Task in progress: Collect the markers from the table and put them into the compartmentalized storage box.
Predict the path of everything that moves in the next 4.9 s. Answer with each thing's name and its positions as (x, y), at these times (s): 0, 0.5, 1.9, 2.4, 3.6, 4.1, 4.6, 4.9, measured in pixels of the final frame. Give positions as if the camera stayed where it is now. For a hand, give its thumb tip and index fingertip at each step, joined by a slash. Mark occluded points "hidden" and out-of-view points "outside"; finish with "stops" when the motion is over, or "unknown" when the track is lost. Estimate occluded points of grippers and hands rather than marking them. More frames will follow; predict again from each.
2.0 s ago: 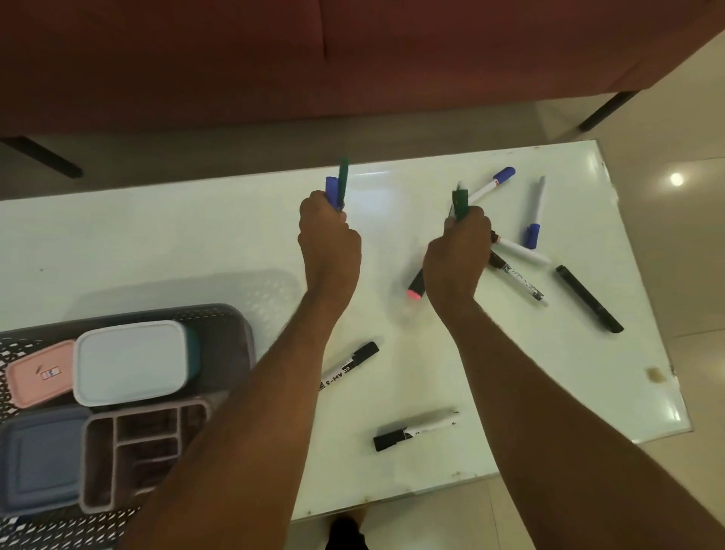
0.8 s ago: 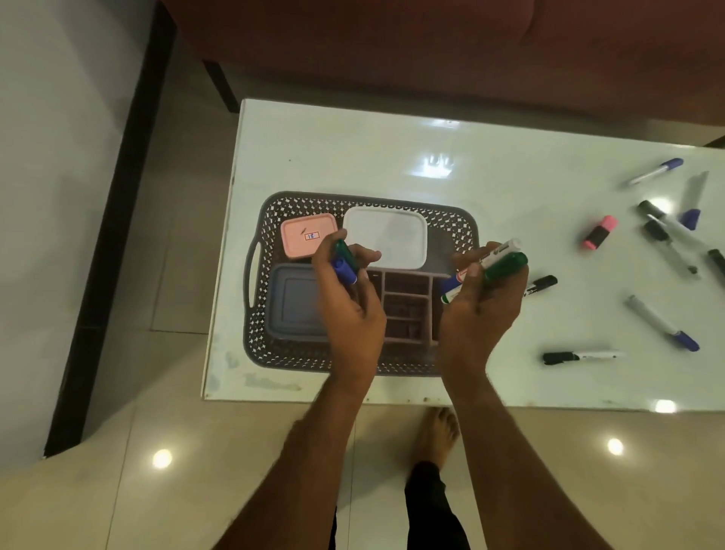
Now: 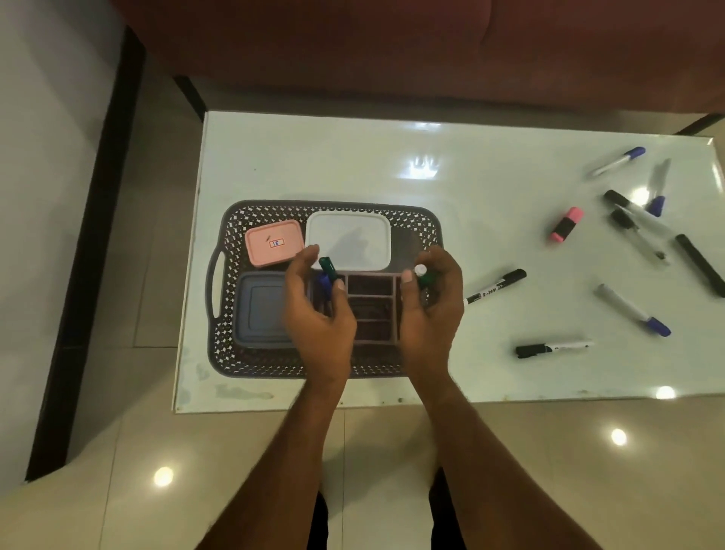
black-capped printed white marker: (496, 286) (496, 286) (649, 226) (653, 216) (365, 254) (320, 307) (329, 316) (331, 316)
black-capped printed white marker: (640, 237) (640, 237) (640, 237) (642, 209) (359, 232) (318, 292) (330, 304) (331, 303)
black-capped white marker: (553, 348) (553, 348) (553, 348) (650, 316) (538, 266) (452, 291) (436, 305) (427, 313)
blue-capped white marker: (634, 311) (634, 311) (639, 301) (637, 291) (509, 261) (437, 286) (428, 292) (421, 300)
left hand: (339, 285)/(313, 251) (475, 247)/(449, 216) (651, 225)/(632, 228) (656, 222)/(641, 230) (389, 239)/(383, 216) (335, 294)/(330, 280) (342, 311)/(341, 291) (345, 308)/(340, 287)
right hand: (410, 274)/(425, 254) (536, 256)/(552, 233) (613, 316)/(625, 290) (629, 308)/(639, 294) (512, 241)/(523, 240) (435, 268)/(437, 270) (412, 290)/(418, 284) (408, 297)/(412, 286)

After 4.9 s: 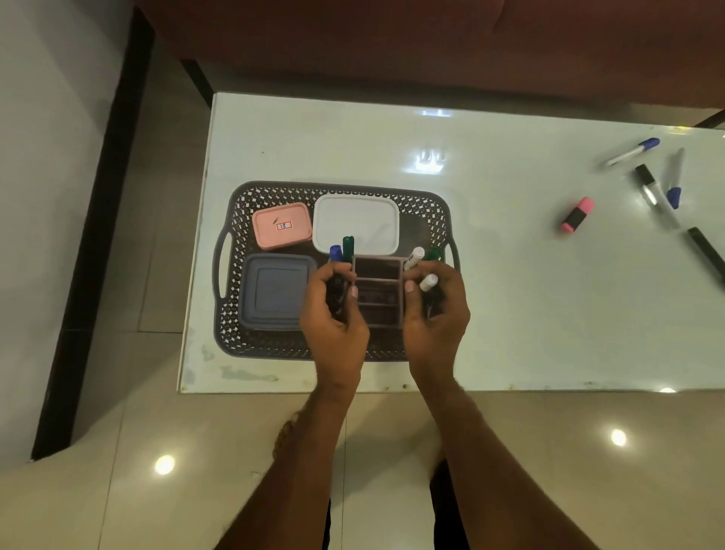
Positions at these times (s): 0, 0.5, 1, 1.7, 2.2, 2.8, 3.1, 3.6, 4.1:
blue-capped white marker: (428, 284) (427, 281) (426, 268) stops
black-capped white marker with red ring: (657, 196) (657, 196) (657, 196) (657, 196) (657, 196) (674, 195) (668, 130) (644, 152) (632, 145)
blue-capped white marker with red ring: (631, 152) (631, 152) (631, 152) (631, 152) (631, 152) (631, 152) (653, 144) (634, 148) (634, 154)
blue-capped white marker: (676, 179) (676, 179) (676, 179) (676, 179) (676, 179) (676, 179) (695, 173) (687, 182) (675, 175)
all-black marker: (708, 254) (708, 254) (708, 254) (708, 254) (708, 254) outside outside (709, 182) (690, 188)
left hand: (351, 290)/(346, 268) (349, 282)/(343, 257) (363, 283)/(323, 263) (666, 206)/(652, 162) (713, 205)/(699, 182) (671, 206)/(660, 191) (671, 138)/(650, 132) (639, 160)/(627, 153) (652, 161)/(651, 152)
right hand: (414, 281)/(419, 270) (417, 278)/(424, 266) (442, 285)/(463, 259) (658, 239)/(686, 217) (720, 251)/outside outside (709, 180)/outside (696, 192)/(701, 192) (694, 171)/(695, 161)

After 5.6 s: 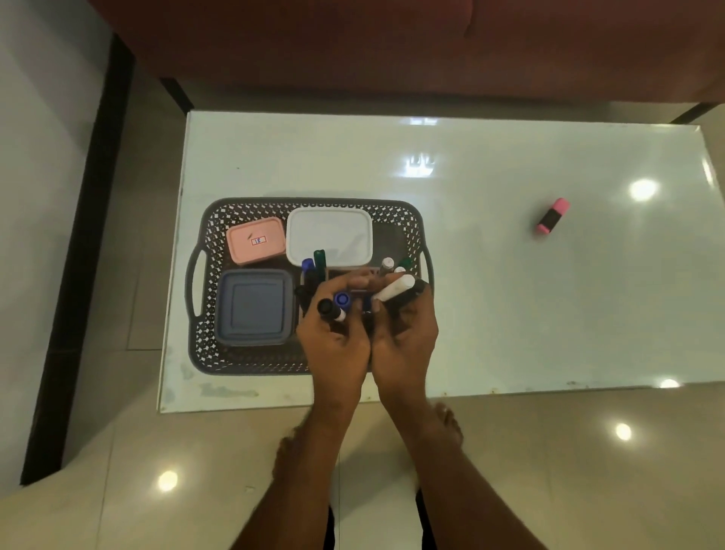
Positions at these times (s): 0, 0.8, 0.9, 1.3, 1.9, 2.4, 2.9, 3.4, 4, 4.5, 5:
black-capped white marker with red ring: (331, 310) (335, 317) (336, 317) (339, 321) (337, 325) (340, 323) (342, 320) (342, 320) (342, 320) hidden hidden
blue-capped white marker with red ring: (342, 302) (345, 304) (344, 303) (344, 306) (336, 311) (329, 317) stops
blue-capped white marker: (392, 290) (359, 295) (354, 295) (361, 295) (373, 297) stops
all-black marker: (406, 298) (381, 304) (379, 304) (381, 314) hidden hidden hidden hidden hidden hidden hidden
pink and black highlighter: (553, 217) (553, 217) (553, 217) (553, 217) (553, 217) (553, 217) (553, 217) (539, 219) (504, 224) (412, 188) (369, 245)
left hand: (359, 299)/(358, 283) (357, 311)/(352, 285) (355, 309)/(349, 286) (355, 307)/(349, 290) (355, 306)/(340, 285) (431, 253)/(408, 226) (564, 217)/(549, 191) (535, 213)/(530, 193) (511, 214)/(504, 192) (404, 190)/(393, 162) (330, 262)/(323, 236)
right hand: (380, 304)/(393, 278) (367, 309)/(372, 277) (368, 309)/(368, 282) (369, 305)/(369, 286) (374, 305)/(380, 279) (461, 254)/(470, 232) (581, 213)/(599, 188) (549, 209)/(575, 196) (530, 218)/(543, 198) (398, 190)/(432, 137) (350, 246)/(339, 244)

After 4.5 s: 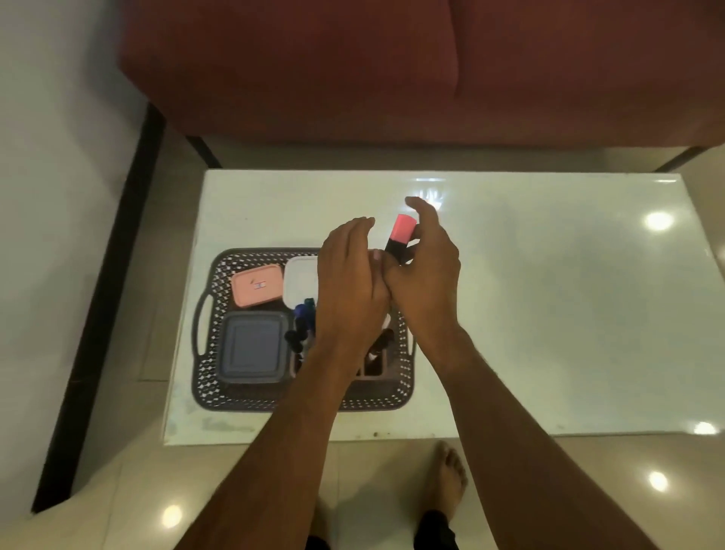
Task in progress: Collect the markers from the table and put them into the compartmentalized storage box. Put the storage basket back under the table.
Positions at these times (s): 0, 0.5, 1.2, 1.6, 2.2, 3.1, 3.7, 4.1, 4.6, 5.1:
grey perforated storage basket: (304, 329) (304, 329) (304, 329) (304, 329) (304, 329) (309, 328) (300, 340) (293, 413) (276, 536) outside
pink and black highlighter: (400, 237) (332, 299) (338, 324) (343, 327) (398, 317) stops
left hand: (377, 252)/(370, 226) (315, 313)/(310, 288) (318, 321)/(313, 290) (319, 321)/(313, 289) (286, 301)/(275, 271) (213, 325)/(221, 305) (199, 340)/(211, 321) (175, 426)/(187, 397) outside/(156, 533) outside
right hand: (374, 250)/(403, 206) (333, 298)/(324, 296) (346, 322)/(335, 327) (345, 321)/(336, 327) (368, 288)/(372, 265) (395, 331)/(391, 307) (388, 337)/(384, 318) (399, 409)/(390, 385) (390, 540)/(383, 509) outside

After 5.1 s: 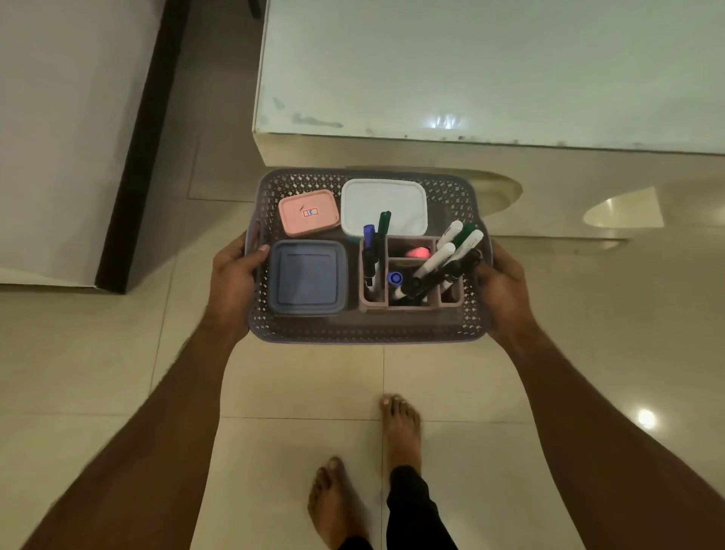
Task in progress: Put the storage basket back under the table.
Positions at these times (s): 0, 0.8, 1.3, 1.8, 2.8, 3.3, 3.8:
grey perforated storage basket: (368, 256) (368, 249) (378, 207) (377, 194) (378, 188) (379, 177) (379, 180)
left hand: (267, 251)/(279, 232) (304, 242)/(313, 231) (320, 197)/(328, 189) (323, 181)/(328, 175) (368, 204)/(352, 181) (368, 194)/(355, 170) (374, 203)/(356, 175)
right hand: (468, 264)/(461, 244) (432, 247)/(427, 233) (439, 200)/(432, 189) (433, 184)/(424, 182) (391, 206)/(416, 185) (393, 193)/(415, 172) (386, 199)/(409, 174)

